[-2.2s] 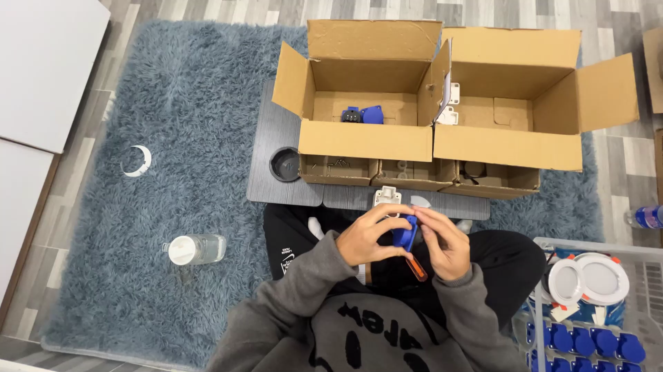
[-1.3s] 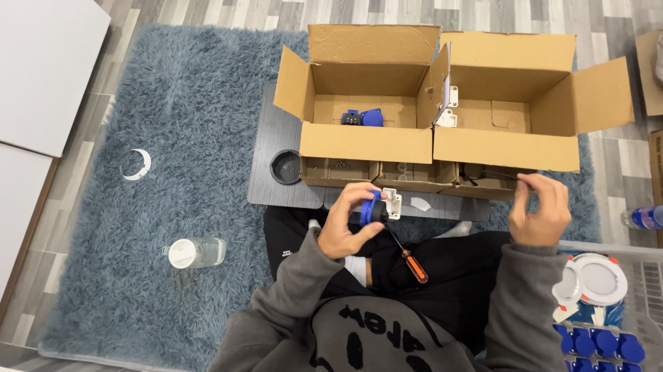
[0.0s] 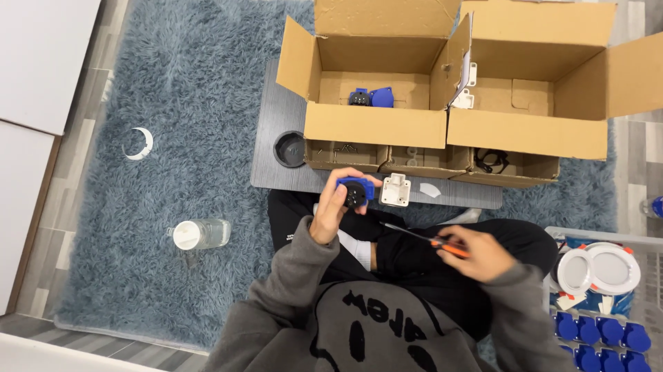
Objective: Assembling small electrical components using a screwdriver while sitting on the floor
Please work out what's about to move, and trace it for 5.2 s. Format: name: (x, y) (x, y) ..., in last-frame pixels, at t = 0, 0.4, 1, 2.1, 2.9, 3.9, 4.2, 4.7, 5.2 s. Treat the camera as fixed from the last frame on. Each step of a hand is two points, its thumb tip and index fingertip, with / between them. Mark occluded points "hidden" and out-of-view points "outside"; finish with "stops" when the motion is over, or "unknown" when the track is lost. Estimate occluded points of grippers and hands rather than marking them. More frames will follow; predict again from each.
blue and black socket with flip lid: (355, 192) (369, 184) (376, 175) (376, 169) (370, 173) (367, 173) (367, 174) (369, 169) (370, 175)
orange-handled screwdriver: (433, 242) (479, 227) (462, 220) (450, 212) (442, 216) (437, 210) (438, 213) stops
left hand: (339, 187)/(359, 176) (360, 177)/(375, 170) (368, 166)/(387, 162) (369, 150)/(388, 160) (362, 157)/(380, 162) (358, 150)/(375, 165) (356, 156)/(377, 162) (363, 149)/(376, 161) (364, 155)/(379, 165)
right hand: (442, 255)/(441, 235) (495, 244)/(503, 221) (490, 228)/(500, 213) (475, 218)/(487, 205) (466, 221)/(482, 209) (460, 211)/(470, 199) (455, 225)/(459, 212) (457, 220)/(461, 205) (462, 227)/(466, 212)

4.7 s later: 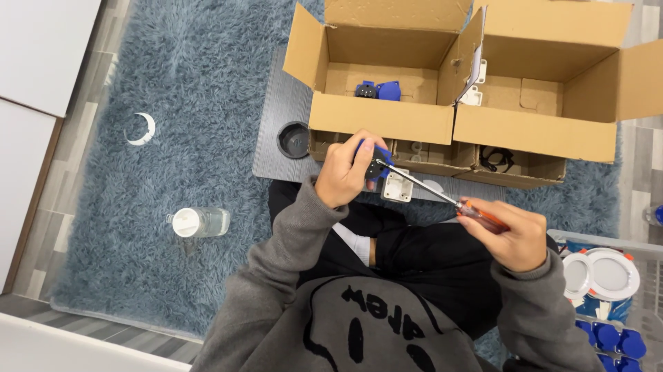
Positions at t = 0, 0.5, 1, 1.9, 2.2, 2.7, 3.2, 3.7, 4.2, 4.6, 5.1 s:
blue and black socket with flip lid: (376, 161) (377, 167) (377, 166) (374, 162) (376, 162) (379, 165) (377, 171) (369, 184) (351, 205) (348, 209) (341, 217)
orange-handled screwdriver: (451, 202) (453, 206) (449, 205) (455, 203) (449, 205) (439, 211) (432, 216) (432, 224) (415, 243) (409, 249) (407, 252)
left hand: (371, 140)/(384, 153) (372, 146)/(386, 157) (372, 145)/(385, 157) (361, 141)/(380, 152) (366, 143)/(383, 155) (367, 148)/(387, 154) (370, 151)/(389, 156) (361, 169)/(377, 174) (344, 191)/(359, 199) (342, 193)/(356, 197) (331, 199)/(351, 203)
right hand: (462, 217)/(467, 202) (466, 225)/(471, 210) (459, 222)/(466, 209) (465, 213)/(475, 206) (461, 216)/(470, 209) (448, 227)/(451, 214) (449, 231)/(441, 224) (438, 240)/(443, 227) (422, 258)/(428, 245) (415, 262)/(417, 247) (422, 268)/(423, 253)

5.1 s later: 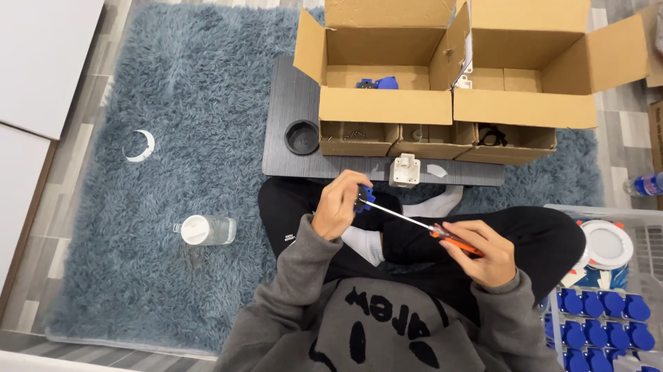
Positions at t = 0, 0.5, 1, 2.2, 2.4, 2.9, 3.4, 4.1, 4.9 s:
blue and black socket with flip lid: (363, 197) (370, 199) (370, 194) (388, 170) (389, 170) (387, 168) (389, 168) (384, 170) (382, 174)
orange-handled screwdriver: (427, 226) (438, 229) (439, 223) (455, 206) (456, 207) (458, 206) (455, 206) (441, 208) (436, 214)
left hand: (353, 179)/(370, 184) (386, 212)/(381, 187) (389, 204)/(379, 181) (402, 175)/(397, 158) (401, 176)/(397, 159) (395, 176)/(395, 158) (398, 175)/(397, 158) (397, 176)/(396, 159) (393, 178)/(392, 165)
right hand: (443, 240)/(443, 224) (455, 242)/(453, 227) (454, 236)/(460, 224) (472, 217)/(480, 203) (471, 217)/(480, 205) (472, 214)/(480, 205) (469, 218)/(475, 205) (455, 221)/(456, 212) (442, 226)/(443, 214)

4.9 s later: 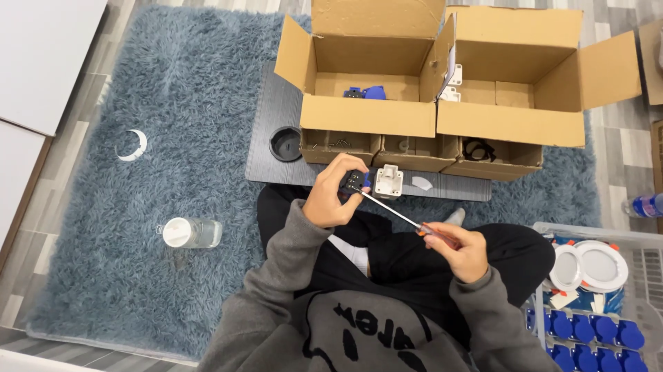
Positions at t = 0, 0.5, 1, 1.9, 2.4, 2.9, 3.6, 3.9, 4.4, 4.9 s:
blue and black socket with flip lid: (355, 182) (333, 172) (361, 193) (386, 222) (390, 226) (392, 225) (386, 225) (386, 225) (383, 226) (386, 220)
orange-handled screwdriver: (414, 224) (420, 224) (395, 237) (375, 239) stops
left hand: (368, 186)/(366, 173) (350, 180)/(340, 158) (372, 207)/(364, 179) (384, 215)/(395, 207) (380, 214)/(396, 217) (380, 215)/(397, 223) (375, 212)/(392, 214) (379, 218)/(393, 208) (391, 240)/(391, 208) (385, 233)/(387, 209)
right hand: (421, 237)/(422, 225) (432, 237)/(431, 226) (391, 247)/(391, 238) (375, 236)/(390, 202) (398, 238)/(399, 206) (428, 207)/(408, 206) (379, 251)/(400, 202) (372, 243)/(396, 203) (399, 226)/(397, 206) (404, 225)/(400, 205)

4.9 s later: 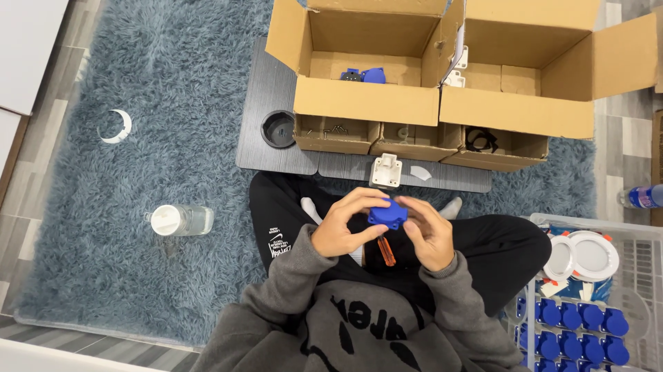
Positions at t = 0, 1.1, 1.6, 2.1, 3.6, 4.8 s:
blue and black socket with flip lid: (387, 214) (387, 209) (388, 212) (389, 209) (375, 57) (375, 57)
white square socket housing: (386, 172) (386, 172) (386, 172) (386, 172) (384, 174) (392, 206)
left hand: (387, 227)/(389, 203) (388, 228)/(389, 191) (391, 230)/(392, 196) (389, 222)/(392, 209) (399, 191)/(385, 155) (391, 231)/(386, 182)
right hand: (406, 219)/(403, 197) (405, 219)/(406, 202) (408, 217)/(407, 201) (405, 219)/(407, 207) (413, 204)/(408, 194) (392, 221)/(411, 185)

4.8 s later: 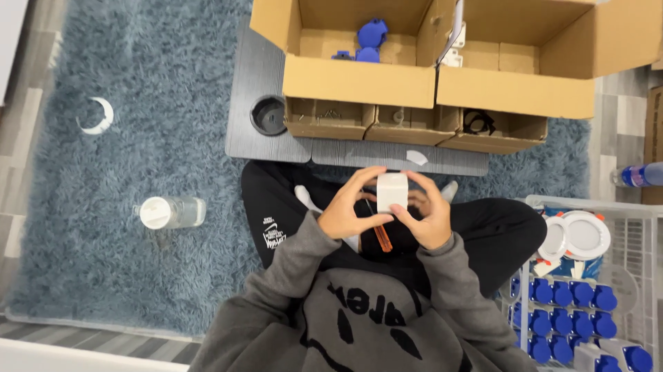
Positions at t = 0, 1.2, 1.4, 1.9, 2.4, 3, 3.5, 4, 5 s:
white square socket housing: (392, 192) (373, 194) (368, 187) (376, 161) (381, 160) (381, 163) (381, 162) (379, 160) (379, 165)
small translucent white scrap: (416, 157) (416, 157) (416, 157) (411, 164) (404, 166) hidden hidden hidden hidden
left hand: (391, 219)/(385, 168) (360, 203)/(371, 170) (373, 210)/(375, 159) (385, 176)/(368, 142) (391, 175)/(374, 147) (391, 177)/(375, 149) (390, 176)/(374, 148) (390, 176)/(374, 147) (385, 183)/(375, 146)
right hand: (392, 207)/(410, 170) (379, 210)/(396, 177) (392, 190)/(406, 161) (412, 169)/(409, 165) (407, 165)/(408, 158) (383, 169)/(380, 165) (384, 168)/(379, 167) (381, 167)/(378, 165) (404, 155)/(402, 151)

